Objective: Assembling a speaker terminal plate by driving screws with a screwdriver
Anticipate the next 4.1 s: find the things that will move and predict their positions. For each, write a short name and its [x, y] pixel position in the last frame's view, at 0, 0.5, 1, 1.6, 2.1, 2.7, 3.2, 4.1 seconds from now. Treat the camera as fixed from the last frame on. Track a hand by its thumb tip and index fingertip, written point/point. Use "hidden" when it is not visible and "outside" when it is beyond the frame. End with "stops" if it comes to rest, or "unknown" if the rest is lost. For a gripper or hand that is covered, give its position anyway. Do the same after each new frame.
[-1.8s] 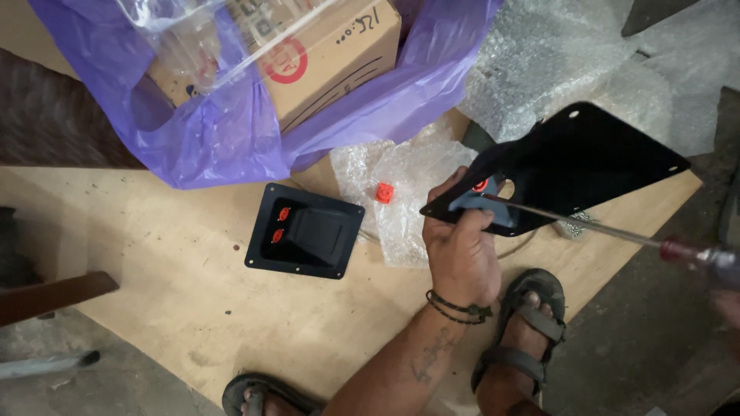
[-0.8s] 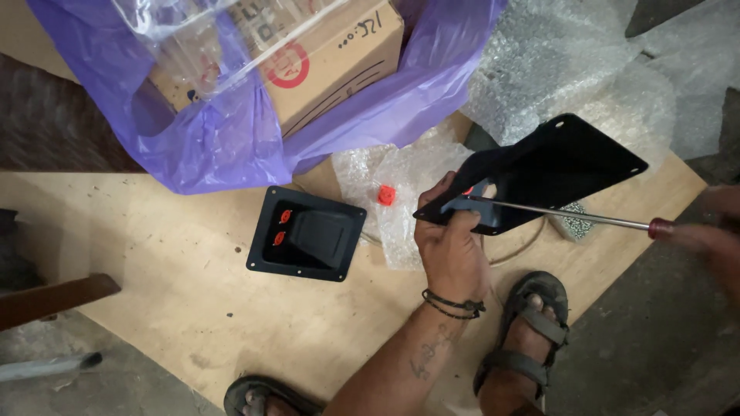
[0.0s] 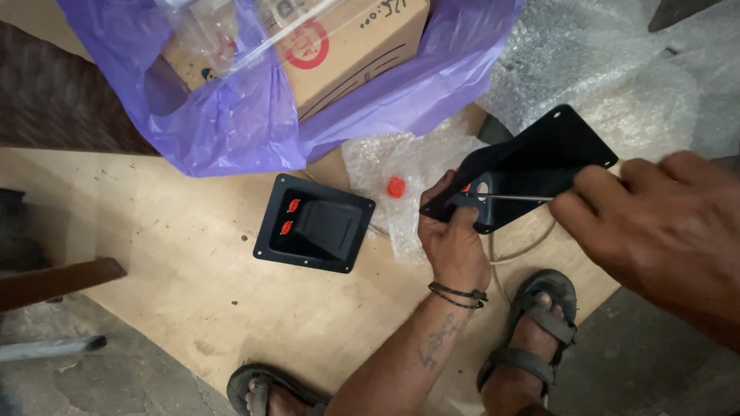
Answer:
long screwdriver with red handle: [548, 199] [545, 193] [537, 197] [539, 171] [538, 171] [529, 171] [536, 168] [532, 172]
left hand: [475, 203]/[453, 174] [477, 199]/[455, 175] [481, 200]/[461, 175] [481, 213]/[461, 172] [483, 213]/[463, 172] [482, 217]/[466, 170] stops
right hand: [597, 206]/[585, 202] [595, 190]/[589, 202] [569, 210]/[567, 205] [580, 201]/[561, 172] [566, 190]/[560, 173] [570, 186]/[565, 184] [572, 188]/[570, 173] [570, 186]/[567, 185]

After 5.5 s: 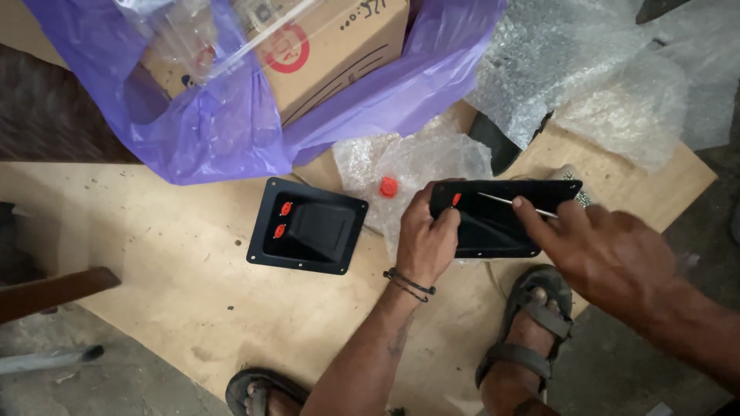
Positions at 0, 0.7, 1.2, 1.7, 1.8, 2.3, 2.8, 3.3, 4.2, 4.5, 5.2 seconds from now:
black speaker terminal plate: [499, 217] [509, 224] [515, 221] [515, 217] [515, 217] [512, 215] [515, 226] [482, 202] [489, 119] [475, 126] [563, 184]
long screwdriver with red handle: [543, 213] [540, 236] [513, 234] [510, 230] [510, 229] [485, 225] [506, 261] [491, 282] [534, 298] stops
red round speaker connector: [388, 186] [388, 186] [388, 186] [388, 186] [388, 186] [388, 186] [388, 186] [388, 186] hidden hidden [490, 210]
left hand: [449, 210]/[462, 185] [452, 225]/[470, 188] [469, 215]/[470, 188] [471, 212]/[472, 184] [468, 212]/[473, 183] [466, 214]/[474, 189] [461, 229]/[485, 201] [436, 213]/[448, 186] [429, 168]/[409, 139] [422, 155]/[407, 137] [498, 191]/[488, 178]
right hand: [565, 234]/[521, 201] [552, 249]/[525, 220] [551, 275]/[517, 232] [559, 284]/[519, 231] [551, 274]/[517, 229] [550, 277]/[498, 226] [513, 269]/[487, 246] [501, 290]/[487, 296] [406, 149]/[402, 129] [457, 150]/[454, 136] [520, 146]/[513, 138]

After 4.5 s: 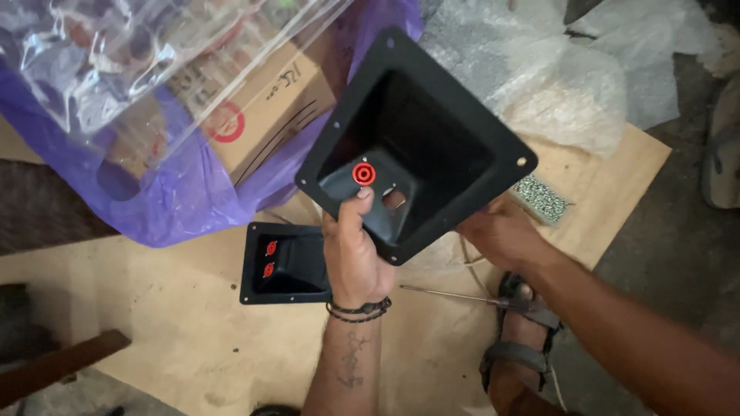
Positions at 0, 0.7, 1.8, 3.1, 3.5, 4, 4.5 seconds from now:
black speaker terminal plate: [414, 148] [512, 186] [552, 222] [509, 208] [509, 206] [514, 203] [517, 203]
red round speaker connector: hidden [468, 216] [509, 226] [497, 217] [498, 213] [504, 213] [506, 214]
left hand: [368, 183]/[356, 168] [452, 203]/[443, 191] [499, 224]/[496, 206] [483, 232]/[464, 201] [486, 227]/[472, 201] [489, 226]/[476, 199] [489, 224]/[481, 200]
right hand: [423, 165]/[419, 152] [482, 151]/[476, 144] [574, 136]/[555, 137] [554, 236]/[550, 190] [553, 234]/[555, 195] [561, 231]/[570, 200] [566, 232]/[572, 209]

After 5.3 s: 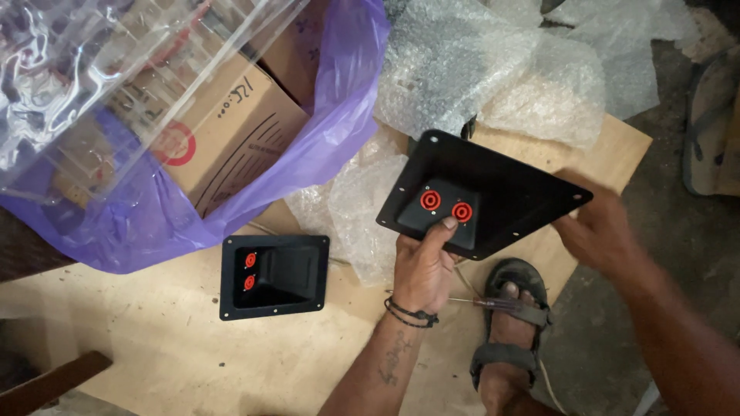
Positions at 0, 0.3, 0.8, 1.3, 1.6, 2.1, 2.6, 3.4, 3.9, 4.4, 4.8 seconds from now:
black speaker terminal plate: [478, 194] [472, 193] [471, 193] [473, 192] [473, 192] [475, 184] [496, 184] [509, 182] [514, 185] stops
left hand: [454, 218]/[451, 200] [450, 217]/[439, 196] [448, 216]/[439, 197] [446, 229]/[438, 217] [446, 218]/[444, 206] [448, 213]/[447, 204] [454, 217]/[438, 249] [460, 223]/[454, 238] [463, 223]/[463, 224] [469, 226]/[468, 225] [467, 228]/[463, 234]
right hand: [545, 204]/[530, 193] [550, 205]/[545, 191] [539, 204]/[543, 219] [535, 196]/[546, 215] [539, 191]/[554, 214] [578, 214]/[585, 193] [483, 202]/[490, 230] [484, 192]/[487, 193] [489, 195]/[509, 205] [491, 200]/[506, 197] [493, 200]/[505, 199]

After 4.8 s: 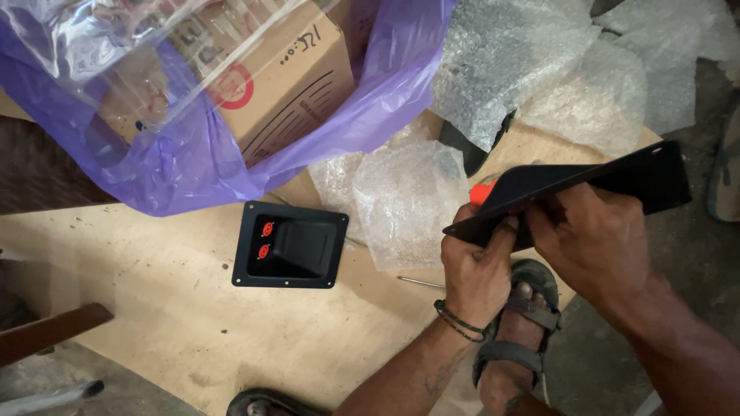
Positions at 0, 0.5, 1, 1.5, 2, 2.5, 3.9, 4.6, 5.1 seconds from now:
black speaker terminal plate: [569, 185] [568, 185] [566, 185] [567, 185] [567, 186] [562, 181] [554, 178] [472, 147] [499, 151]
long screwdriver with red handle: [437, 285] [437, 285] [437, 285] [437, 285] [437, 285] [437, 285] [437, 285] [578, 284] [604, 207]
red round speaker connector: hidden hidden hidden hidden hidden hidden [505, 203] [442, 176] [454, 179]
left hand: [508, 221]/[502, 227] [509, 220]/[507, 216] [508, 219]/[504, 222] [510, 222]/[504, 218] [511, 224]/[504, 222] [508, 219]/[505, 214] [499, 216]/[506, 224] [438, 186]/[439, 194] [449, 188]/[451, 174]
right hand: [536, 196]/[549, 196] [532, 198]/[540, 197] [527, 201]/[537, 196] [537, 204]/[554, 215] [535, 198]/[548, 214] [532, 199]/[544, 215] [522, 210]/[523, 192] [579, 303]/[566, 270] [654, 238]/[629, 201]

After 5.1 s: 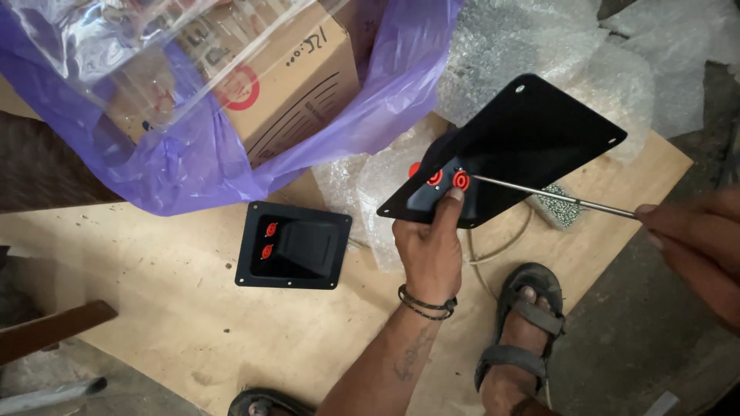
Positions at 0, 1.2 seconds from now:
left hand: [455, 190]/[458, 175] [464, 198]/[462, 207]
right hand: [663, 242]/[637, 204] [674, 207]/[663, 215]

